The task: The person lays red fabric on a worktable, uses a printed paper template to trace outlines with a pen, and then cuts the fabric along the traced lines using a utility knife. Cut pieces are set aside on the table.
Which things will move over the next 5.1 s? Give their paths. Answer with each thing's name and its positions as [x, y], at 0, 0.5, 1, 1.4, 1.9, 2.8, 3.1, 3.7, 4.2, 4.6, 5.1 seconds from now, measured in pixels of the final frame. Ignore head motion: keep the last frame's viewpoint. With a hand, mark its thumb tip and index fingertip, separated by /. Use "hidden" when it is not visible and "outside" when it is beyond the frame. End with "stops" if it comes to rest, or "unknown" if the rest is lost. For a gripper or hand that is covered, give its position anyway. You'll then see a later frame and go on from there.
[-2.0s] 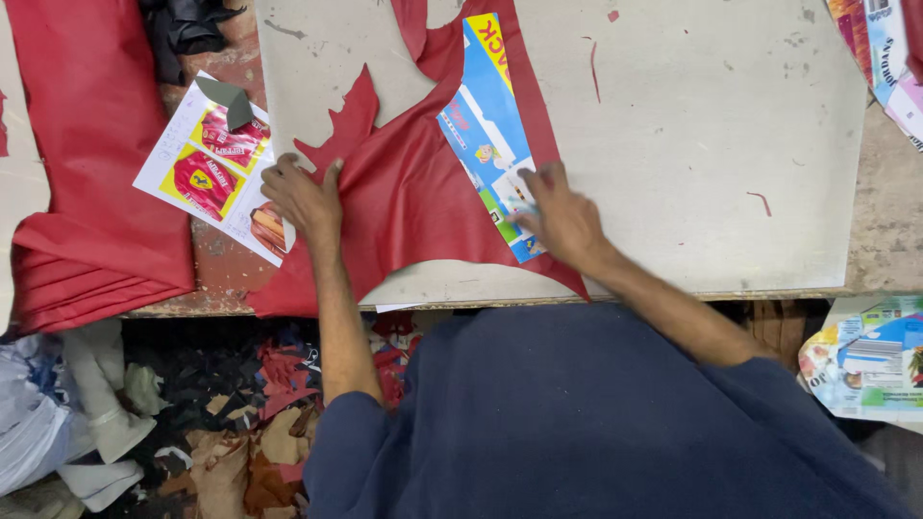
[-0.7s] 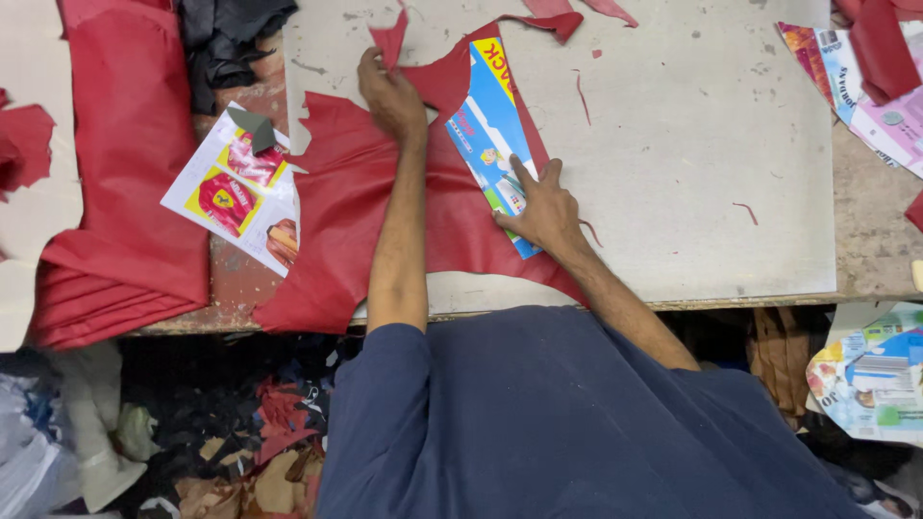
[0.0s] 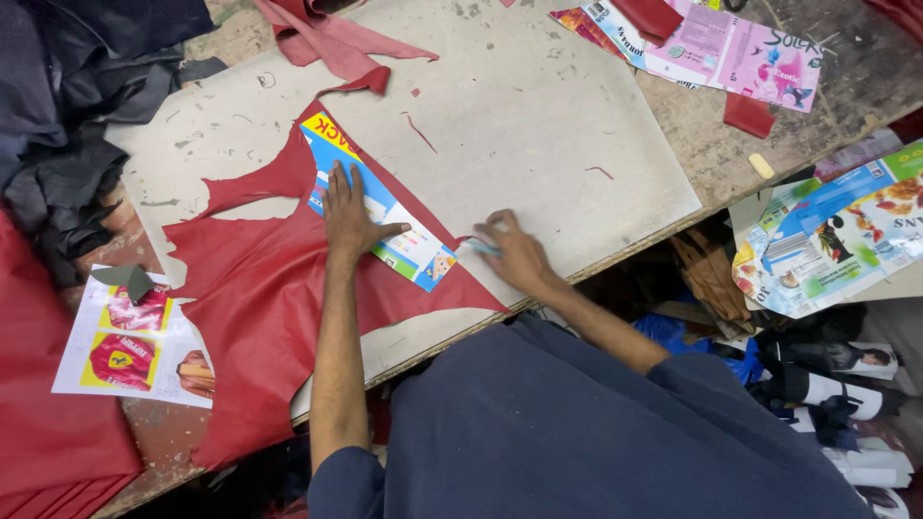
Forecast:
teal utility knife: [483, 248] [665, 54] [695, 20] [520, 204] [467, 274] [469, 285] [468, 279] [469, 276] [458, 211] [333, 115] [350, 125]
left hand: [410, 230]/[348, 159] [408, 224]/[355, 163] [414, 227]/[355, 166] [430, 243]/[355, 169] [420, 261]/[366, 177] [418, 261]/[367, 182] [401, 224]/[332, 175] [382, 227]/[332, 182] [420, 246]/[361, 180] [431, 252]/[365, 178] [436, 258]/[368, 181]
right hand: [482, 247]/[480, 219] [650, 48]/[657, 12] [674, 71]/[664, 51] [534, 209]/[523, 196] [467, 281]/[455, 258] [466, 292]/[455, 260] [468, 287]/[452, 261] [468, 281]/[452, 260] [461, 220]/[450, 205] [327, 120]/[320, 100] [343, 126]/[342, 120]

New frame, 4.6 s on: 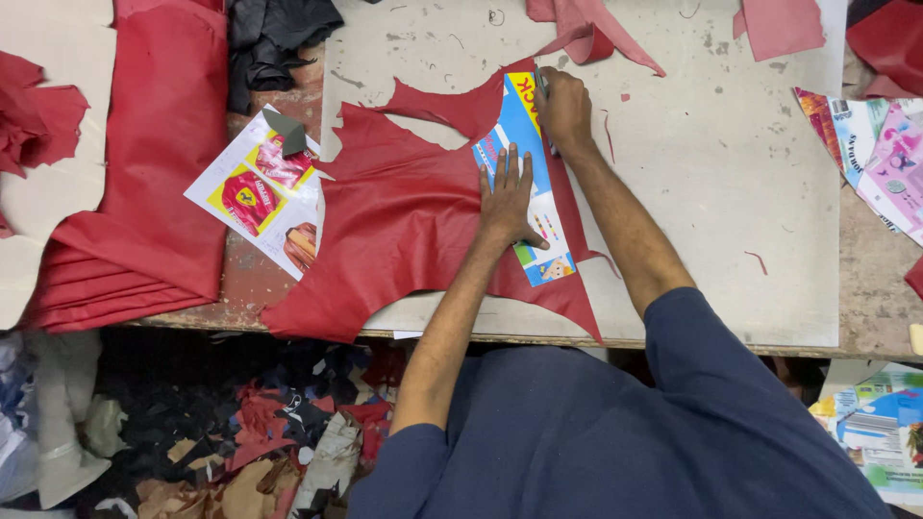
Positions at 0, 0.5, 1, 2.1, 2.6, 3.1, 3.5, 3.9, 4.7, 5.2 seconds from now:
teal utility knife: [541, 84] [544, 99] [606, 342] [594, 270] [621, 263] [487, 155] [504, 201] [506, 178] [511, 125] [539, 54]
left hand: [543, 251]/[525, 153] [546, 259]/[527, 158] [541, 260]/[522, 159] [533, 251]/[523, 161] [517, 197]/[526, 150] [492, 138]/[517, 130] [503, 143]/[521, 136] [503, 138]/[516, 135] [543, 206]/[515, 162] [520, 191]/[511, 146]
right hand: [533, 85]/[538, 64] [538, 97]/[540, 91] [602, 333]/[597, 308] [546, 293]/[537, 286] [639, 265]/[632, 257] [483, 161]/[480, 144] [504, 211]/[500, 198] [556, 346]/[551, 323] [497, 144]/[483, 138] [533, 111]/[514, 111]

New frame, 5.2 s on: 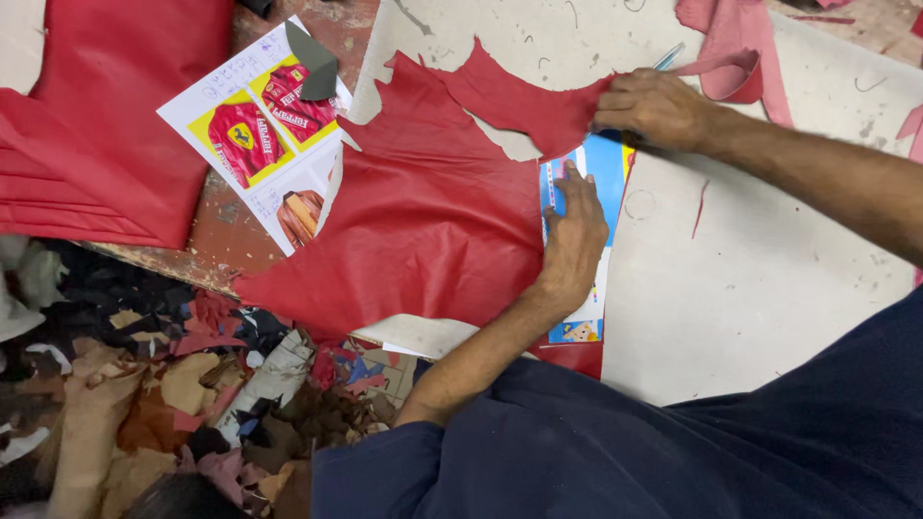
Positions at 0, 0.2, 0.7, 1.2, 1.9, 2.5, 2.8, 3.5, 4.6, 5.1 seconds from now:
blue printed paper template: [603, 216] [603, 216] [603, 216] [581, 215] outside stops
teal utility knife: [663, 62] [684, 3] [711, 73] [737, 142] stops
long red leather panel: hidden hidden hidden hidden [581, 228] [636, 234] [753, 336] [755, 349] [823, 380] outside
matching red leather panel: hidden hidden hidden hidden hidden hidden hidden outside [832, 416] outside
left hand: [573, 224]/[584, 171] [568, 217]/[584, 173] [582, 234]/[600, 157] [582, 188]/[583, 117] [541, 115]/[530, 62] [549, 111]/[562, 62] [565, 129]/[565, 73] [722, 270]/[706, 270] [772, 329]/[791, 315] outside
right hand: [622, 129]/[601, 121] [651, 73]/[631, 66] [656, 105]/[642, 86] [669, 202]/[684, 174] [586, 308]/[598, 303] [667, 291]/[673, 287] [817, 381]/[822, 368] outside [758, 394]/[769, 361] [835, 421]/[846, 410]

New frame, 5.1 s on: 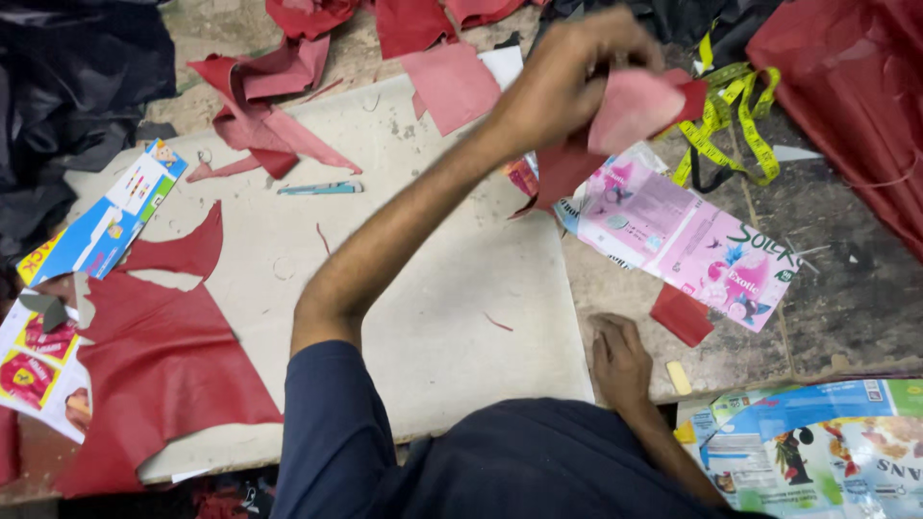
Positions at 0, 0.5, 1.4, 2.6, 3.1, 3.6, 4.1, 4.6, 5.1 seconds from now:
large red leather piece: [159, 360] [159, 360] [159, 360] [146, 378] outside [74, 374] [270, 350] [265, 365] [244, 369]
small triangular red scrap: [319, 416] [319, 416] [319, 416] [423, 345] [425, 332] [425, 332] [425, 332] [430, 315] hidden
curved red leather offcut: hidden hidden hidden hidden [146, 280] [159, 269] [170, 259] stops
right hand: [600, 333]/[597, 318] [592, 330]/[593, 315] [442, 349]/[433, 328] [360, 359]/[359, 337] [218, 419]/[170, 390] [392, 369]/[353, 341] [380, 398]/[364, 387] [459, 307]/[474, 302] [462, 324]/[458, 292]

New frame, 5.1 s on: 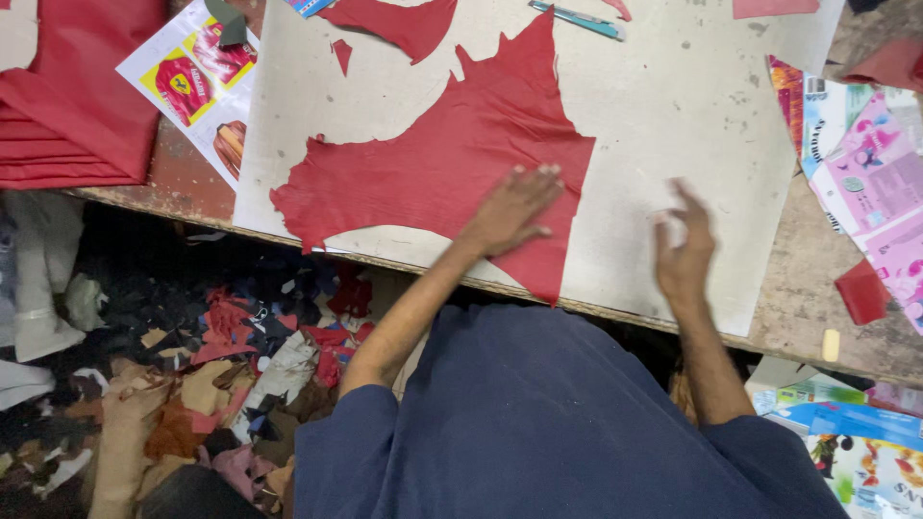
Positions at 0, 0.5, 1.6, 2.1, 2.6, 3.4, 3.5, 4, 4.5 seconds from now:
large red leather piece: [469, 166] [454, 161] [454, 161] [471, 167] [466, 188] stops
teal utility knife: [581, 20] [581, 20] [574, 35] [629, 97] [492, 105] [629, 163] [590, 172] [600, 190] [625, 236]
pointed red leather offcut: hidden hidden hidden hidden hidden [512, 51] [461, 7] outside outside
left hand: [554, 229]/[559, 175] [428, 164]/[398, 116] [550, 81]/[544, 27] [477, 73]/[471, 66] [468, 67]/[462, 63] outside outside [592, 210]/[597, 149] [467, 137]/[457, 88]
right hand: [660, 222]/[683, 188] [523, 162]/[530, 107] [587, 49]/[587, 34] [645, 125]/[632, 102] [474, 107]/[468, 101] [630, 173]/[642, 168] [586, 175]/[612, 175] [593, 187]/[610, 175] [620, 247]/[629, 236]

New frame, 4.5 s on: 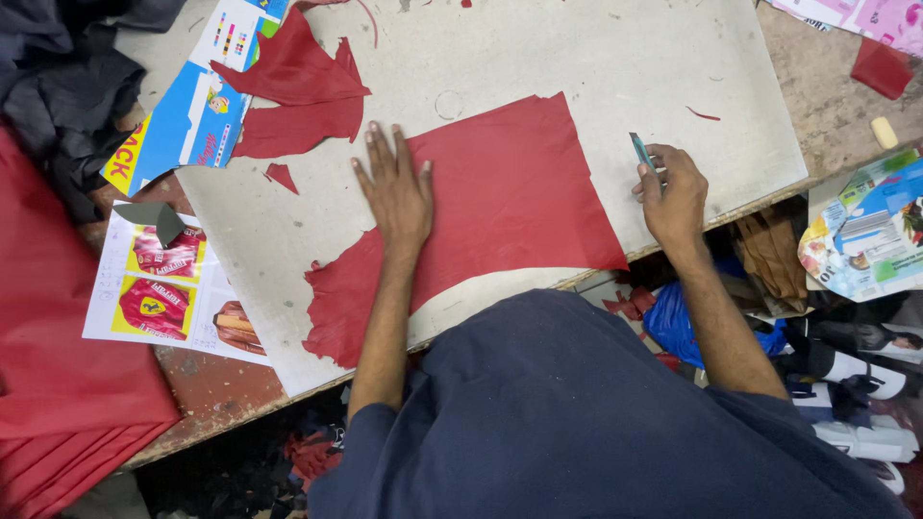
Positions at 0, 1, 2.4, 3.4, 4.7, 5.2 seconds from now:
teal utility knife: [643, 154] [588, 189] [594, 187] [498, 119] [602, 117] [538, 168]
left hand: [434, 163]/[396, 126] [492, 196]/[464, 140] [478, 187]/[444, 138] [447, 174]/[415, 144] [519, 124]/[500, 70] [440, 186]/[400, 140]
right hand: [643, 166]/[644, 151] [587, 200]/[597, 205] [591, 198]/[599, 204] [501, 119]/[507, 117] [610, 130]/[615, 135] [531, 168]/[507, 165]

